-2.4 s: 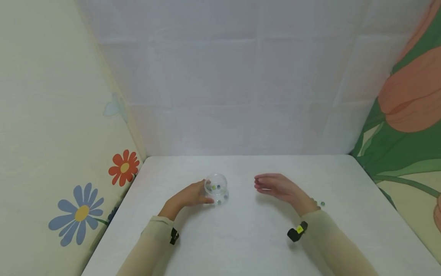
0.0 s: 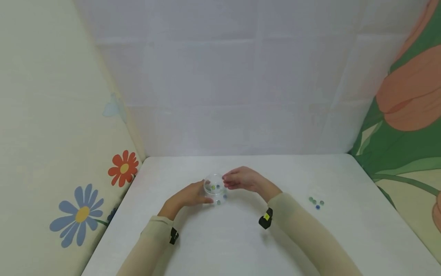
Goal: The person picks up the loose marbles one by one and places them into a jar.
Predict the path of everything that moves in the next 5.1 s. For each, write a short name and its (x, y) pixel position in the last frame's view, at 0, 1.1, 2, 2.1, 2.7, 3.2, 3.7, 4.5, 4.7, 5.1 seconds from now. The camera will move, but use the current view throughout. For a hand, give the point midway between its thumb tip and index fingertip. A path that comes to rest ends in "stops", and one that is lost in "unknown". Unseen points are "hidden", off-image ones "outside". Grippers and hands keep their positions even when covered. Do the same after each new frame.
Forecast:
gray-green glass marble: (322, 202) (322, 202) (322, 202) (322, 202) (322, 202) (322, 202) (322, 203) (306, 194) (299, 193) (293, 191)

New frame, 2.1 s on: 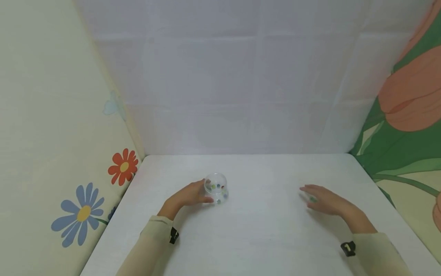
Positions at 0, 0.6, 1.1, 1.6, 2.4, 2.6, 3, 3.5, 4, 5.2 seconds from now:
gray-green glass marble: (322, 203) (322, 203) (322, 203) (323, 203) (307, 194) (301, 193) (294, 191) (286, 189) (279, 186) (265, 181)
right hand: (296, 198) (311, 203) (313, 206) (316, 206) (299, 194) (292, 192) (285, 190) (278, 188) (271, 186) (258, 181)

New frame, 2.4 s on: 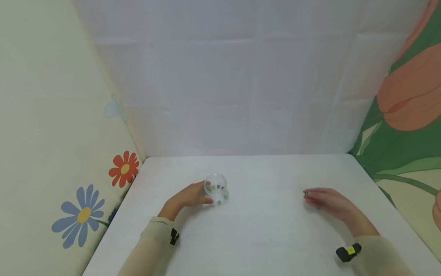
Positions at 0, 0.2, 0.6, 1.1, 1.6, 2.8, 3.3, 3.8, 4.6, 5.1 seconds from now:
gray-green glass marble: (306, 194) (299, 193) (292, 191) (285, 189) (278, 186) (264, 181) (256, 179) (244, 179) (225, 176) (221, 177)
right hand: (298, 194) (291, 192) (284, 190) (277, 188) (270, 187) (257, 182) (249, 180) (237, 180) (218, 178) (214, 178)

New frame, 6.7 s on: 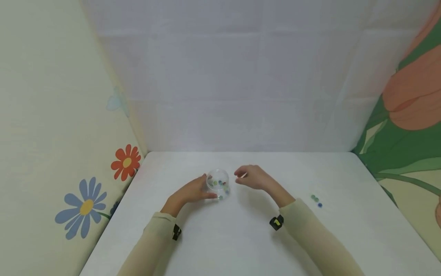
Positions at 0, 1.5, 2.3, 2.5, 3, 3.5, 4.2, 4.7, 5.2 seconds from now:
right hand: (228, 178) (267, 193) (285, 198) (290, 199) (301, 201) (310, 203) (314, 208) (313, 209) (311, 210)

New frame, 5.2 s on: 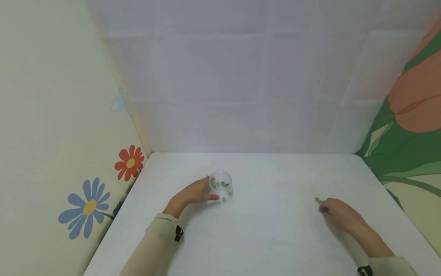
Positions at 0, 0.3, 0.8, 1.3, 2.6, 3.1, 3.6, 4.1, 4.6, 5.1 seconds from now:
blue glass marble: (324, 209) (323, 209) (313, 205) (307, 200) (291, 195) (282, 191) (274, 189) (267, 187) (262, 183) (255, 180)
right hand: (315, 213) (313, 212) (305, 206) (300, 200) (283, 195) (274, 191) (266, 188) (260, 185) (254, 183) (247, 179)

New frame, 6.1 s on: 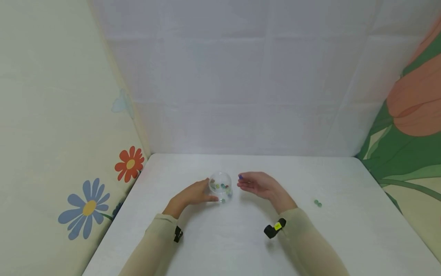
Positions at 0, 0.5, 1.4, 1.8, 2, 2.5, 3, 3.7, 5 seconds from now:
blue glass marble: (240, 177) (235, 176) (230, 176) (219, 188) hidden hidden hidden hidden hidden
right hand: (233, 177) (226, 176) (221, 175) (222, 174) (223, 174) (226, 175) (236, 175) (251, 179) (283, 194)

